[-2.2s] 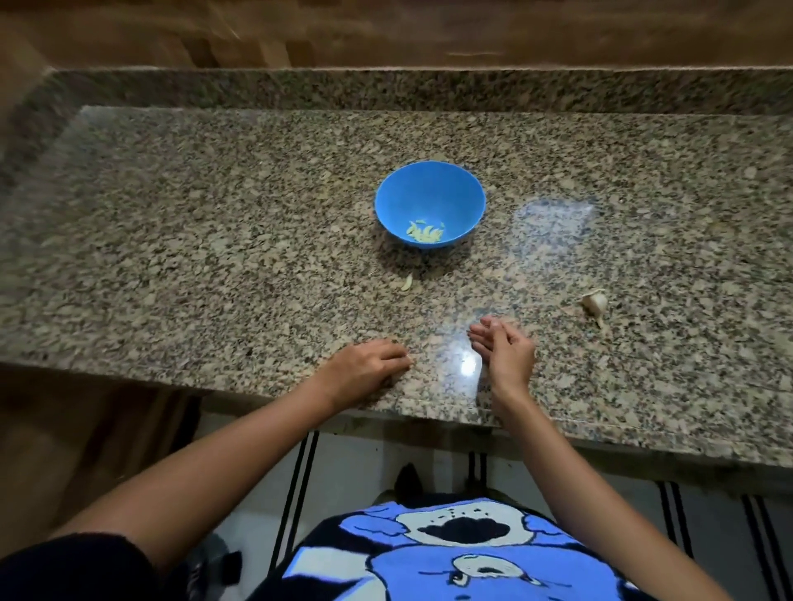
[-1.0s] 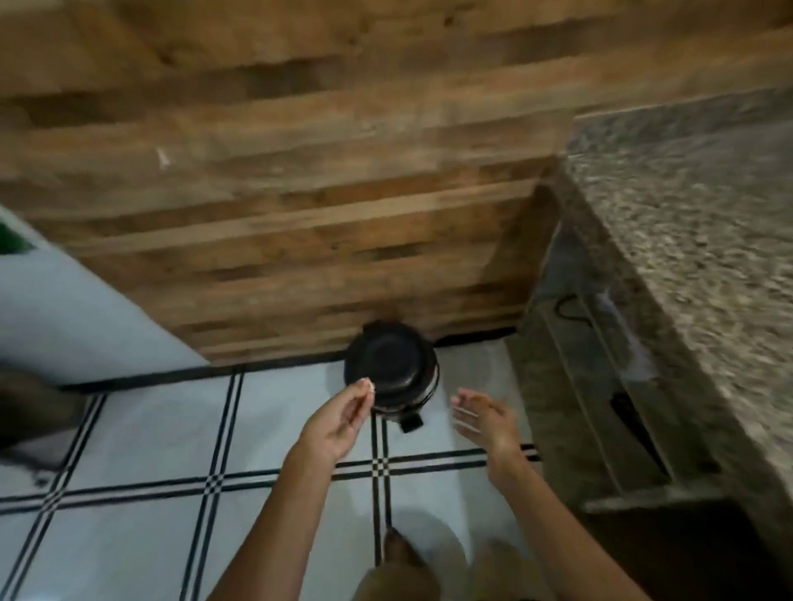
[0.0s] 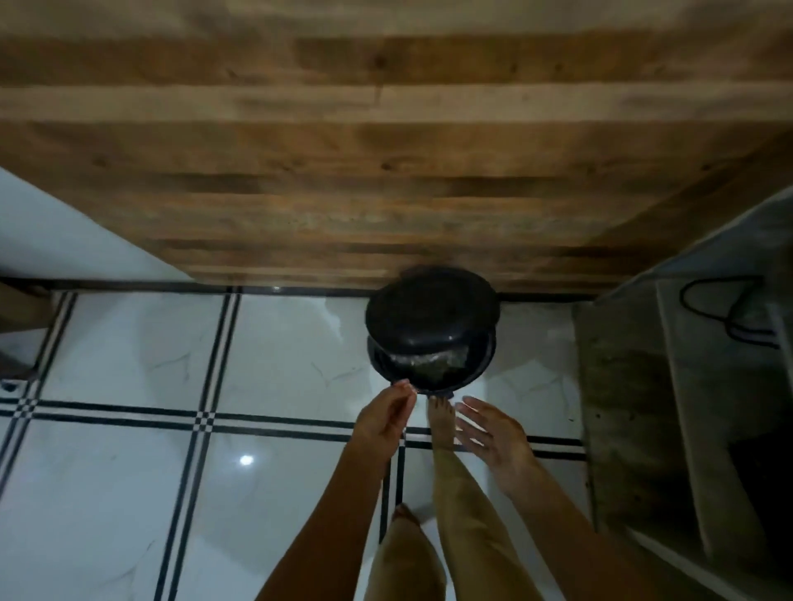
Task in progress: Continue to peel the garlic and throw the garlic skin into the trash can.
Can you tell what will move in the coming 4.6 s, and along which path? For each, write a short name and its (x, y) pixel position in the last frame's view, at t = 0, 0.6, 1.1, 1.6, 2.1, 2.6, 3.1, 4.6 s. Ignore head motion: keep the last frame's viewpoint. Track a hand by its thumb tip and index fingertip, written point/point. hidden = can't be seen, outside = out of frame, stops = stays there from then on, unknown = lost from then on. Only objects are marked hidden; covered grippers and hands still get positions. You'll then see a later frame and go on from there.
left hand: (413, 391)/(413, 387) (417, 341)/(415, 339) (516, 327)/(534, 321) unknown
right hand: (474, 406)/(461, 405) (457, 358)/(448, 358) (566, 355)/(552, 345) unknown

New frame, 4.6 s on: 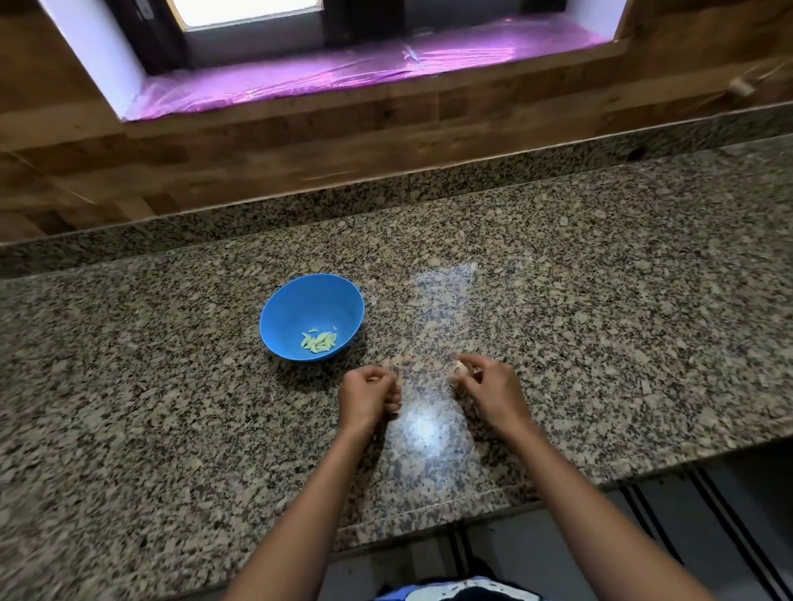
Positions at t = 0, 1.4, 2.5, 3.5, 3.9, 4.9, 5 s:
white garlic bulb: (462, 369) (476, 378) stops
garlic clove: hidden (413, 390) (402, 382) (400, 387) (397, 391) (392, 383) (389, 377)
left hand: (394, 378)/(397, 380) (408, 385)/(413, 389) (401, 384)/(401, 375) (395, 383)/(398, 383) (393, 388)/(397, 386) (390, 373)/(399, 382) (389, 369)/(397, 378)
right hand: (457, 373)/(456, 354) (414, 394)/(407, 382) (405, 384)/(400, 388) (399, 387)/(400, 379) (398, 392)/(396, 387) (401, 384)/(394, 390) (396, 389)/(390, 386)

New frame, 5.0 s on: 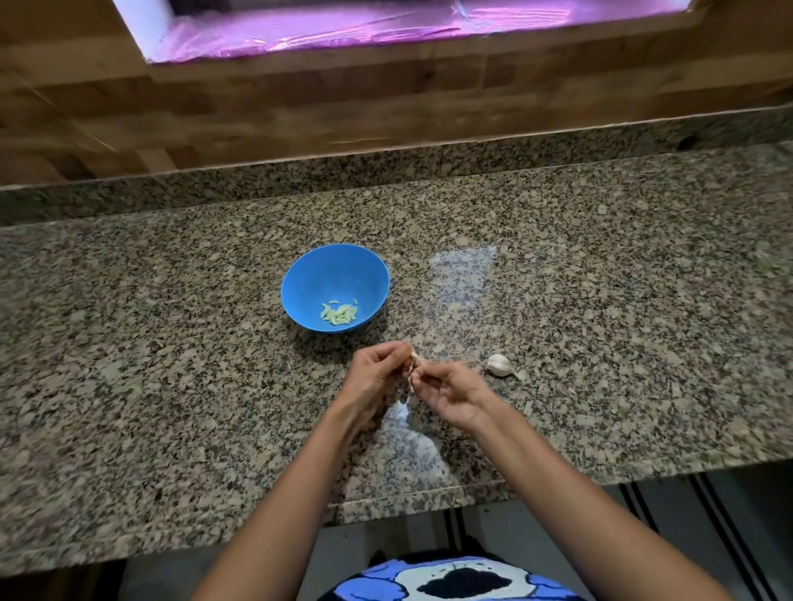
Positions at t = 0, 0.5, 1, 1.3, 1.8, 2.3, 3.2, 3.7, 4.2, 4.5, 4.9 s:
bits of garlic skin: (411, 379) hidden hidden hidden (435, 417) hidden hidden hidden hidden hidden (292, 495)
left hand: (413, 349)/(421, 358) (416, 350)/(422, 353) (420, 358)/(418, 356) (422, 363)/(420, 359) (414, 367)/(415, 352) (416, 370)/(417, 355) (377, 373)/(376, 367) (414, 419)/(410, 392) (393, 417)/(402, 415) (437, 427)/(446, 410) (293, 487)/(293, 475)
right hand: (418, 369)/(413, 366) (426, 352)/(422, 353) (424, 365)/(420, 352) (427, 369)/(419, 371) (443, 358)/(430, 371) (426, 370)/(419, 371) (458, 387)/(452, 377) (469, 390)/(459, 390) (466, 409)/(467, 405) (493, 418)/(491, 413) (351, 482)/(342, 474)

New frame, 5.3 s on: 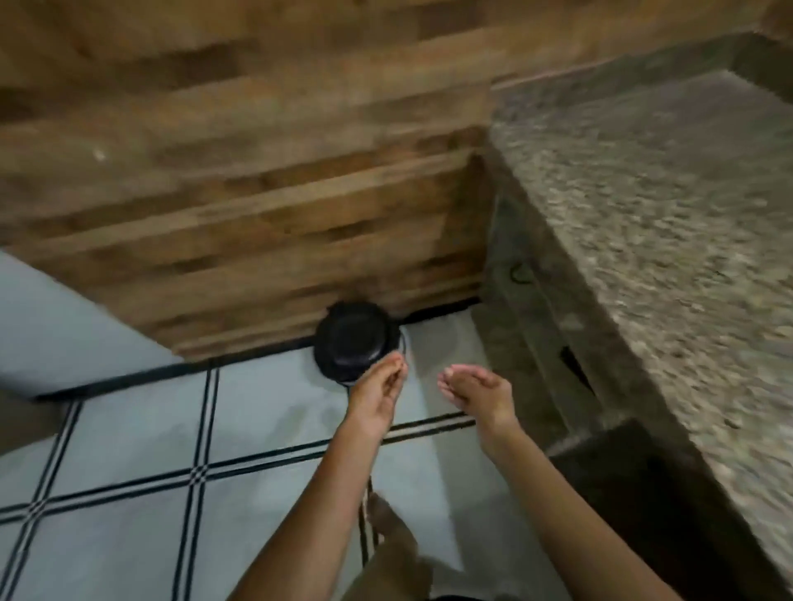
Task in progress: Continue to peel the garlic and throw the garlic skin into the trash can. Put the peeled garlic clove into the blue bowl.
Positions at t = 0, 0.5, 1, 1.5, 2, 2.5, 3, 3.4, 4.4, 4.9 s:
bits of garlic skin: (401, 357) (299, 318) (318, 326) hidden hidden hidden hidden hidden hidden hidden
left hand: (401, 365)/(401, 355) (304, 324)/(304, 320) (320, 334)/(322, 329) (334, 336)/(335, 333) (372, 273)/(379, 269) outside outside outside outside outside

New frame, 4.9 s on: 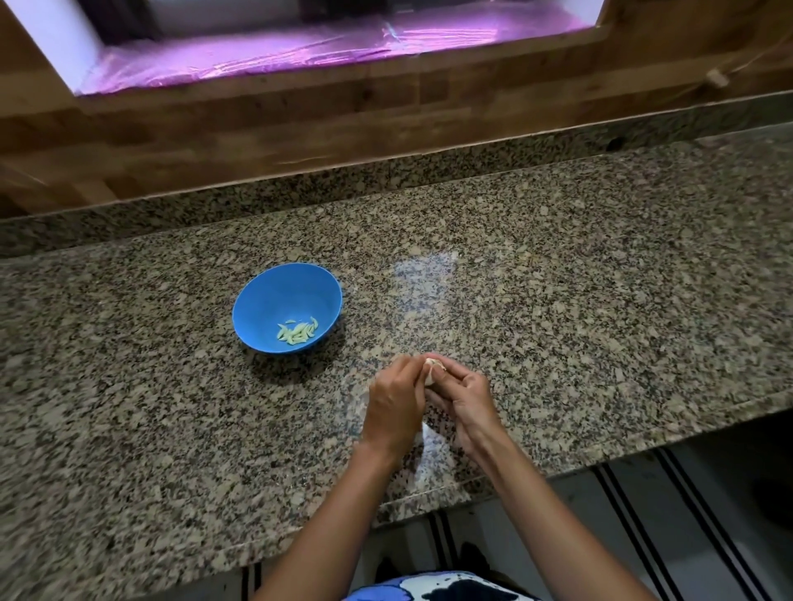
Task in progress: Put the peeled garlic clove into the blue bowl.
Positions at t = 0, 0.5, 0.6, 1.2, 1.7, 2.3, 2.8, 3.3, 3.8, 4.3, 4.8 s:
white garlic bulb: (431, 369) (429, 366) (429, 367) (427, 380) (427, 382) (426, 380) (427, 380) (425, 377) (478, 364) stops
left hand: (428, 371)/(428, 355) (429, 375)/(426, 355) (432, 379)/(427, 354) (427, 385)/(424, 367) (427, 388)/(424, 368) (424, 383)/(421, 373) (428, 384)/(422, 381) (420, 377)/(420, 377) (388, 388)/(385, 388) (387, 385)/(386, 386) (401, 382)/(405, 376)
right hand: (426, 369)/(422, 355) (426, 366)/(418, 350) (428, 368)/(419, 352) (427, 372)/(414, 374) (426, 371)/(411, 383) (427, 378)/(425, 371) (424, 380)/(419, 371) (425, 378)/(423, 363) (402, 406)/(409, 357) (394, 419)/(407, 380) (403, 385)/(396, 386)

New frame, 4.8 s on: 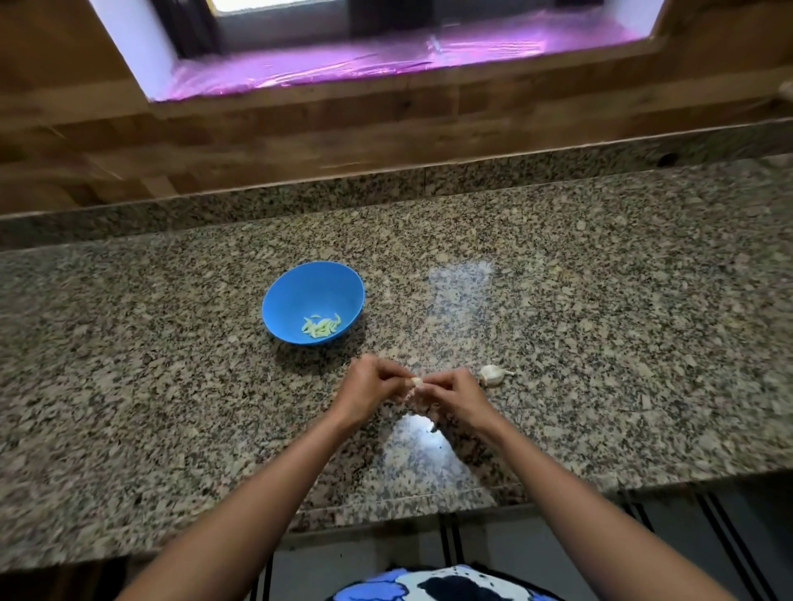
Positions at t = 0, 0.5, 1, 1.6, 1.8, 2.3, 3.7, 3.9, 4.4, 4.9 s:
garlic clove: (416, 383) (407, 383) (413, 373) (423, 382) (413, 384) (416, 386) (425, 371) stops
left hand: (412, 384)/(417, 378) (404, 384)/(405, 401) (404, 365)/(407, 375) (420, 387)/(418, 373) (414, 390)/(409, 374) (415, 390)/(410, 374) (418, 375)/(430, 386) (425, 381)/(431, 383) (426, 376)/(427, 356) (426, 375)/(424, 367)
right hand: (415, 387)/(408, 388) (411, 374)/(413, 387) (419, 366)/(415, 384) (427, 376)/(419, 394) (436, 380)/(432, 395) (447, 388)/(443, 381) (433, 370)/(428, 367) stops

